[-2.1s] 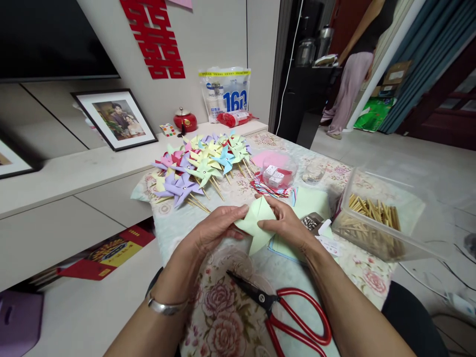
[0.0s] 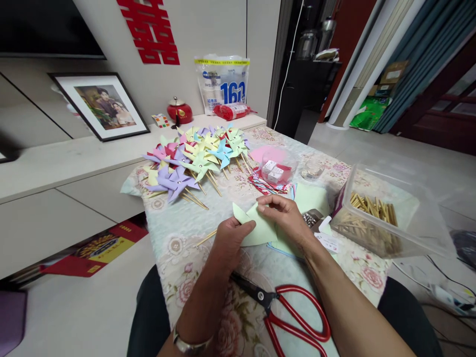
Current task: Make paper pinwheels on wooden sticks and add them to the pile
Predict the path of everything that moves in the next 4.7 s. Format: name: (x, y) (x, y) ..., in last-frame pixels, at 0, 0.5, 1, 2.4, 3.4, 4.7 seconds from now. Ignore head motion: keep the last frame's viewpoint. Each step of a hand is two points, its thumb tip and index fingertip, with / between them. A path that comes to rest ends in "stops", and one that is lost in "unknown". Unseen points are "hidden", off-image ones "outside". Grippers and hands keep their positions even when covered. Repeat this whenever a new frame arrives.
light green paper pinwheel: (255, 224) (236, 215) (236, 216) (236, 218) (242, 220) (245, 222)
left hand: (260, 222)/(259, 219) (241, 213)/(240, 215) (241, 213)/(241, 215) (243, 216)/(242, 212) (251, 221)/(250, 217) (251, 223)/(251, 224)
right hand: (258, 208)/(259, 207) (255, 219)/(251, 211) (250, 224)/(246, 223) (249, 226)/(248, 229) (251, 224)/(255, 228) (256, 212)/(260, 214)

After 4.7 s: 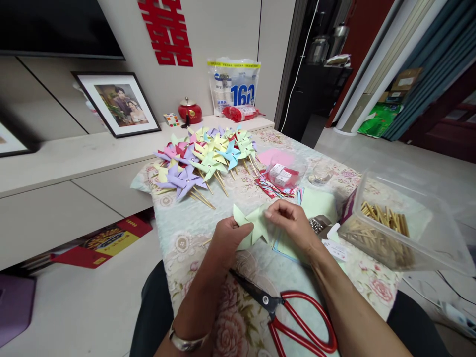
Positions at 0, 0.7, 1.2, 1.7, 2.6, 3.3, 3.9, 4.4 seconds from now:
light green paper pinwheel: (252, 224) (258, 230) (261, 228) (265, 215) (258, 223) (243, 217) (246, 221) (248, 222)
left hand: (258, 225)/(258, 226) (258, 234)/(260, 235) (264, 224)/(263, 227) (272, 218)/(270, 213) (261, 222)/(259, 218) (247, 216)/(248, 211) (254, 220)/(252, 218) (256, 222)/(254, 220)
right hand: (264, 214)/(268, 217) (261, 234)/(255, 199) (266, 232)/(258, 197) (269, 216)/(271, 187) (261, 222)/(257, 202) (262, 226)/(256, 216) (257, 227)/(257, 230) (260, 226)/(260, 230)

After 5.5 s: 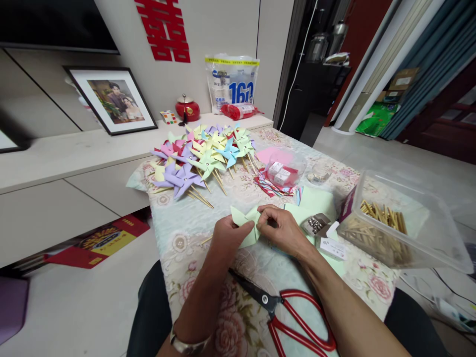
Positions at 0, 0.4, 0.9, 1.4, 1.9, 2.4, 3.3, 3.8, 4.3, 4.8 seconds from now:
light green paper pinwheel: (249, 224) (249, 224) (253, 219) (253, 220) (250, 218) (250, 218) (252, 213) (251, 213) (252, 214) (242, 212)
left hand: (257, 222)/(254, 222) (256, 224)/(254, 224) (257, 220)/(254, 217) (259, 220)/(256, 218) (256, 218)/(253, 214) (255, 218)/(254, 215) (255, 214)/(253, 215) (255, 213)/(254, 214) (255, 215)/(254, 216) (245, 210)/(243, 209)
right hand: (261, 225)/(261, 229) (261, 226)/(260, 230) (269, 209)/(267, 205) (321, 218)/(318, 225) (317, 222)/(315, 225) (321, 221)/(319, 225) (263, 207)/(267, 213) (262, 211)/(265, 214) (264, 207)/(263, 211) (271, 205)/(272, 206)

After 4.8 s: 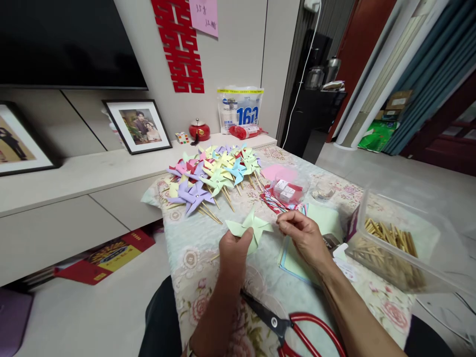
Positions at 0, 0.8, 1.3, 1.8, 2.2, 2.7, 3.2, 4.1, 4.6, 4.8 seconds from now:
light green paper pinwheel: (251, 229) (257, 233) (258, 232) (257, 233) (258, 233) (260, 232) stops
small metal thumbtack: (277, 222) (263, 234) (264, 233) (264, 234) (265, 235) (265, 235) hidden hidden hidden hidden
left hand: (254, 228)/(251, 225) (264, 232)/(261, 226) (265, 233)/(261, 229) (265, 233)/(262, 229) (265, 235)/(263, 234) (266, 235)/(264, 234) (267, 235)/(262, 232) stops
right hand: (279, 223)/(280, 224) (264, 233)/(263, 237) (266, 231)/(266, 236) (266, 231)/(266, 237) (267, 233)/(268, 238) (264, 234)/(267, 215) (265, 235)/(268, 212) (264, 236)/(267, 219) (265, 235)/(267, 220) (264, 237)/(267, 229)

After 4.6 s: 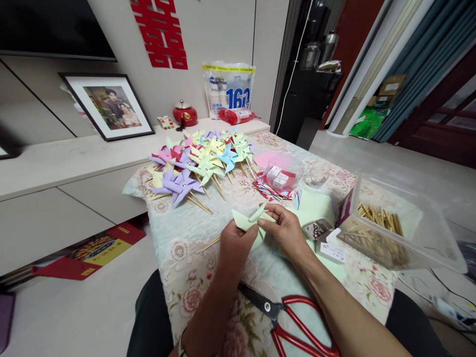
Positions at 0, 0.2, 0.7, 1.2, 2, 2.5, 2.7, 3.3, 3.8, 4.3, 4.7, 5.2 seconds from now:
light green paper pinwheel: (254, 221) (254, 223) (261, 221) (279, 208) (286, 217) (278, 235) (277, 233) (284, 235) stops
wooden stick: hidden hidden hidden (235, 228) (255, 227) (257, 214) (261, 215) (271, 222) stops
left hand: (263, 224)/(258, 216) (260, 224)/(256, 217) (254, 231)/(248, 227) (226, 232)/(227, 237) (262, 210)/(254, 208) (263, 214)/(259, 207) (266, 218)/(264, 209) (269, 226)/(278, 218) (271, 226)/(278, 220) (268, 228)/(275, 221) (269, 227)/(275, 219) (271, 225)/(276, 221)
right hand: (257, 223)/(260, 208) (257, 225)/(260, 217) (265, 221)/(268, 222) (279, 210)/(279, 205) (288, 216)/(279, 208) (281, 231)/(276, 237) (281, 222)/(272, 229) (288, 221)/(278, 227) (287, 221)/(279, 228) stops

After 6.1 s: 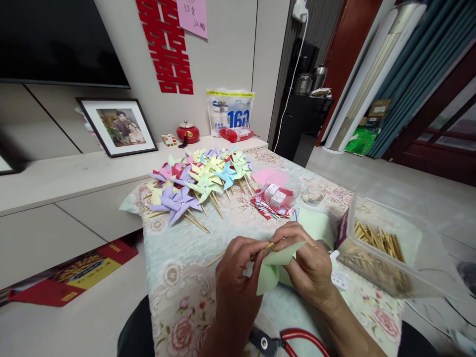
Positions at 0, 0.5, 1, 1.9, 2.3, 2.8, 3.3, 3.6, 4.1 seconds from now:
light green paper pinwheel: (277, 261) (276, 262) (279, 265) (279, 264) (285, 266) (280, 261) (273, 251) (271, 234) (269, 245)
wooden stick: (267, 247) (267, 249) (269, 252) (270, 251) (277, 255) hidden hidden hidden hidden
small metal thumbtack: hidden hidden hidden hidden hidden hidden hidden (271, 235) (270, 245)
left hand: (264, 252)/(272, 247) (263, 254)/(271, 248) (264, 261)/(275, 252) (262, 268)/(277, 254) (279, 276)/(281, 255) (265, 262)/(275, 263) (266, 257)/(268, 260) (275, 236)/(268, 243) (276, 243)/(266, 250)
right hand: (282, 249)/(273, 254) (284, 248)/(277, 256) (288, 249)/(280, 256) (287, 252)/(280, 249) (291, 255)/(283, 257) (283, 259)/(282, 263) (272, 252)/(276, 257) (290, 235)/(283, 215) (284, 238)/(271, 232)

